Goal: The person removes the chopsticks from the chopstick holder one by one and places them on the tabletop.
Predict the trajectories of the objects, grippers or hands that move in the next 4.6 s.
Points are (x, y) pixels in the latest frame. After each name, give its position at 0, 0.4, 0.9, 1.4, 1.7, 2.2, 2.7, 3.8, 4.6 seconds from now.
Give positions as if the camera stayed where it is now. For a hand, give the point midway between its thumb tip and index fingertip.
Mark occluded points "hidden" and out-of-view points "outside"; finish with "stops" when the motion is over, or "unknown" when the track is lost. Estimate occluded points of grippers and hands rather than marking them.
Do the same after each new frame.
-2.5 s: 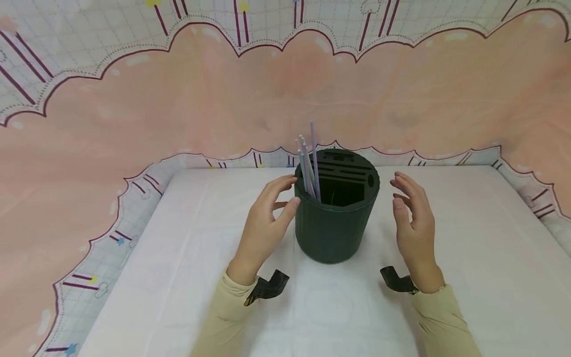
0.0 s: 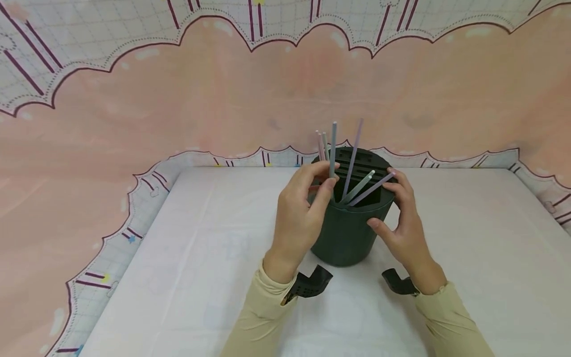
light blue chopstick: (333, 164) (307, 153) (247, 142) (248, 159) (267, 171) (281, 190) (284, 216) (291, 231) (290, 241)
left hand: (329, 173) (307, 158) (247, 143) (247, 149) (266, 159) (280, 180) (282, 199) (285, 213) (287, 197)

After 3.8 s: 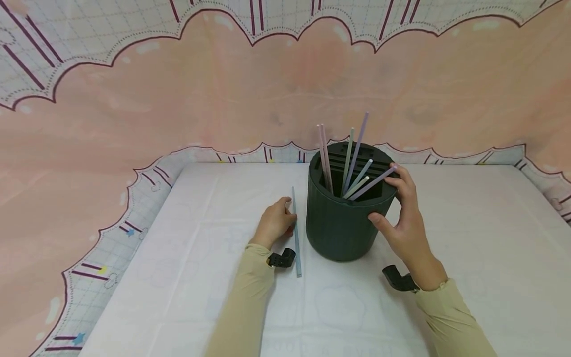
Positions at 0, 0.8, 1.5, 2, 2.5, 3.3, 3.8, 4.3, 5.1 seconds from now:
pink chopstick: (325, 160) (325, 160) (325, 160) (325, 160) (342, 175) (318, 179) (271, 177) (238, 183) (278, 187)
left hand: (287, 208) (290, 194) (300, 174) (321, 169) (338, 185) (316, 181) (264, 170) (226, 169) (272, 162)

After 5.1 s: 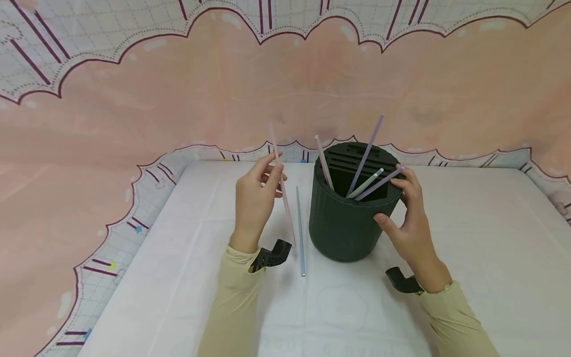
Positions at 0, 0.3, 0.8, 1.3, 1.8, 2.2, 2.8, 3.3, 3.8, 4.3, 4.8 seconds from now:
pink chopstick: (283, 185) (287, 197) (291, 213) (292, 226) (296, 230) stops
left hand: (276, 160) (281, 171) (284, 189) (284, 199) (288, 210) (289, 208) (293, 201) (300, 185) (311, 177) (333, 184) (347, 192)

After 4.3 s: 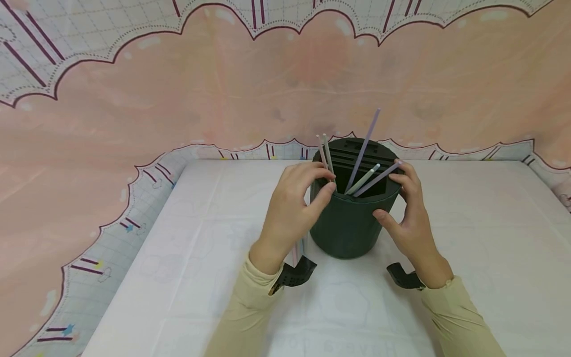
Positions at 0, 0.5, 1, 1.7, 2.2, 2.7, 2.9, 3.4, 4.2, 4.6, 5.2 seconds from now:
light green chopstick: (360, 182) (360, 182) (353, 174) (324, 175) (272, 169) (236, 167) (247, 168) (273, 176) (279, 208) (282, 222) (284, 232)
left hand: (327, 182) (342, 190) (341, 186) (320, 176) (264, 164) (222, 158) (234, 156) (266, 160) (272, 180) (275, 192) (278, 205)

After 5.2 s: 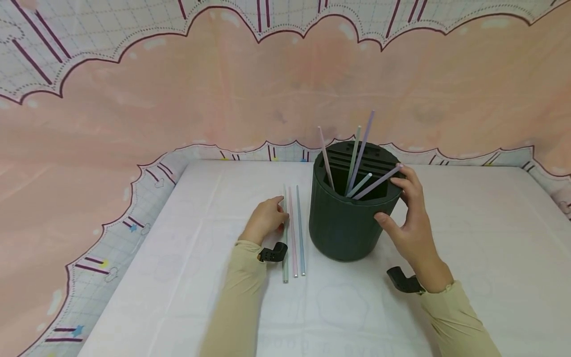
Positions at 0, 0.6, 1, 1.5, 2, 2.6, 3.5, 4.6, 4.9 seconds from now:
light blue chopstick: (360, 185) (360, 185) (360, 185) (360, 185) (360, 185) (363, 187) (328, 185) (247, 175) (261, 172)
left hand: (280, 207) (280, 213) (286, 197) (297, 186) (330, 191) (353, 195) (328, 183) (237, 166) (255, 162)

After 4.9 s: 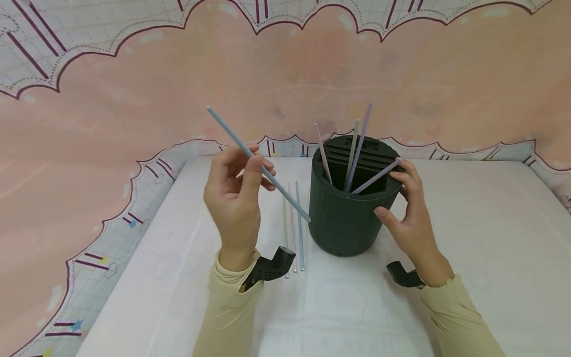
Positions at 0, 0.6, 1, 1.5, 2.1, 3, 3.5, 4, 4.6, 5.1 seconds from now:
light blue chopstick: (259, 164) (268, 170) (271, 176) (275, 192) (276, 210) (277, 233) stops
left hand: (252, 153) (262, 151) (267, 154) (270, 163) (270, 178) (271, 200) (273, 198) (273, 199) (273, 200) (281, 183)

